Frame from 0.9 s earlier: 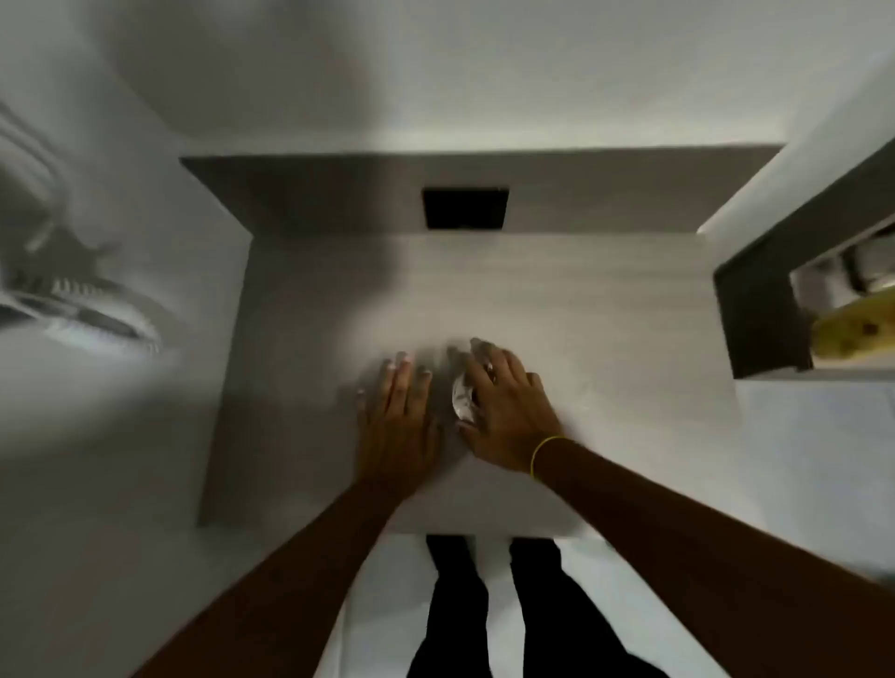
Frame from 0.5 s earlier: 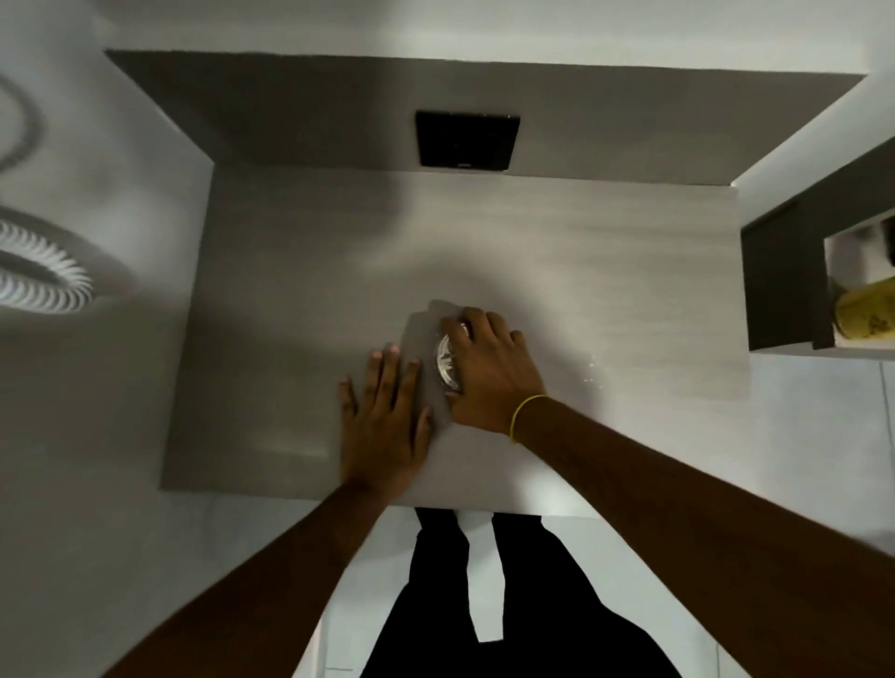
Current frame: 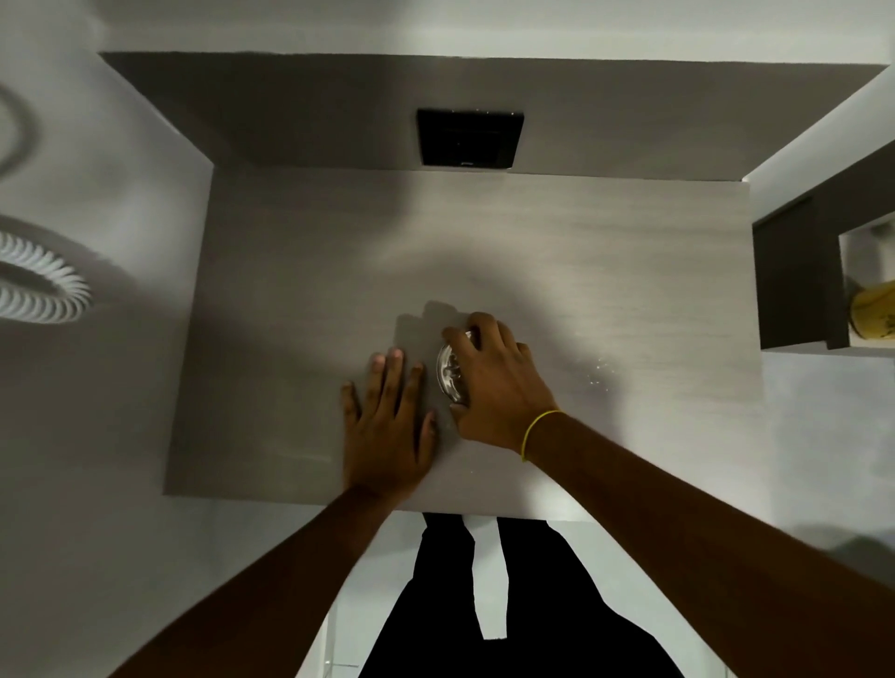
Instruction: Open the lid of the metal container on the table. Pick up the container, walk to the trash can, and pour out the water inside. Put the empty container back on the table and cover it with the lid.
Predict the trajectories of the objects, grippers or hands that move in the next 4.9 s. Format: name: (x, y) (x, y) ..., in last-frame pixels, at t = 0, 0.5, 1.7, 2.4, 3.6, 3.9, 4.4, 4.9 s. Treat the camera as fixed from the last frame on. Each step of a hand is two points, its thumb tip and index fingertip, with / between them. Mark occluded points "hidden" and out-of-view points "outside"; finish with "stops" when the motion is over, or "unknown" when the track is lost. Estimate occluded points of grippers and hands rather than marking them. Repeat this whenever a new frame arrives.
round metal lid with center hole: (471, 369) (569, 371) hidden (583, 378) stops
round metal container: hidden (476, 369) (730, 358) (809, 560) hidden hidden (750, 546) outside
left hand: (429, 411)/(410, 362) (426, 412)/(409, 366) (688, 352)/(702, 301) (761, 600)/(803, 578) (650, 549)/(676, 526) (660, 551)/(693, 526) (712, 581)/(765, 558) outside
right hand: (450, 417)/(448, 331) (540, 399)/(567, 330) (755, 387)/(772, 340) (801, 567)/(858, 548) (709, 534)/(715, 496) (708, 527)/(716, 493) (760, 571)/(762, 563) outside

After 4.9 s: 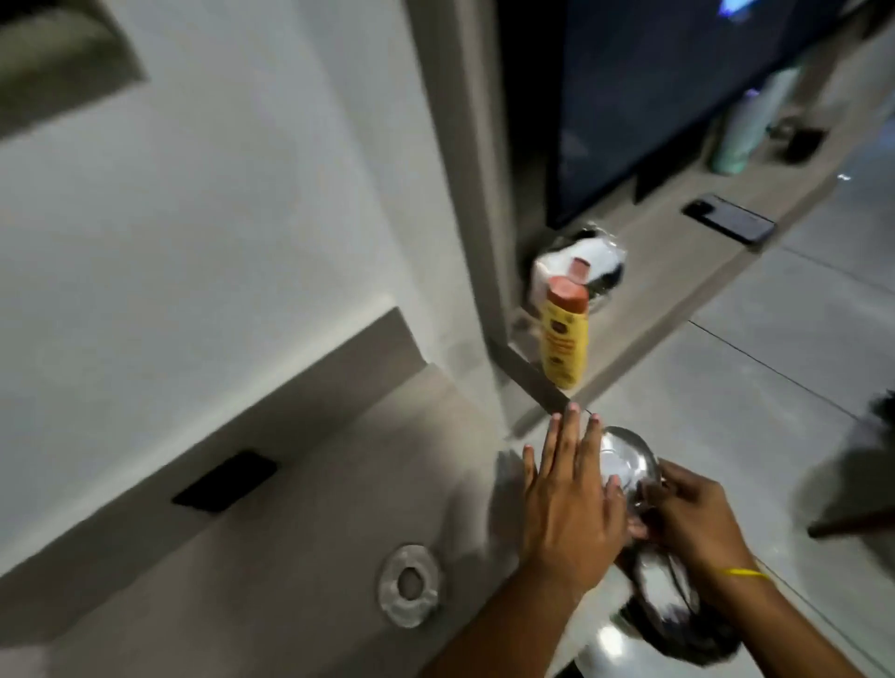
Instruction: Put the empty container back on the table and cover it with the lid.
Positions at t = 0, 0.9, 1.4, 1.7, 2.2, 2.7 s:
round metal lid with center hole: (410, 584) (410, 584) (401, 589) (396, 589) (307, 633) (319, 635)
round metal container: (624, 466) (328, 630) (325, 628) (325, 628) hidden hidden
left hand: (613, 475)/(597, 411) outside/(289, 677) outside/(289, 677) outside/(288, 677) outside/(291, 676) outside/(295, 673)
right hand: (646, 495)/(625, 487) (352, 599)/(344, 583) (388, 657)/(364, 575) (376, 654)/(356, 559) outside/(263, 593) outside/(282, 611)

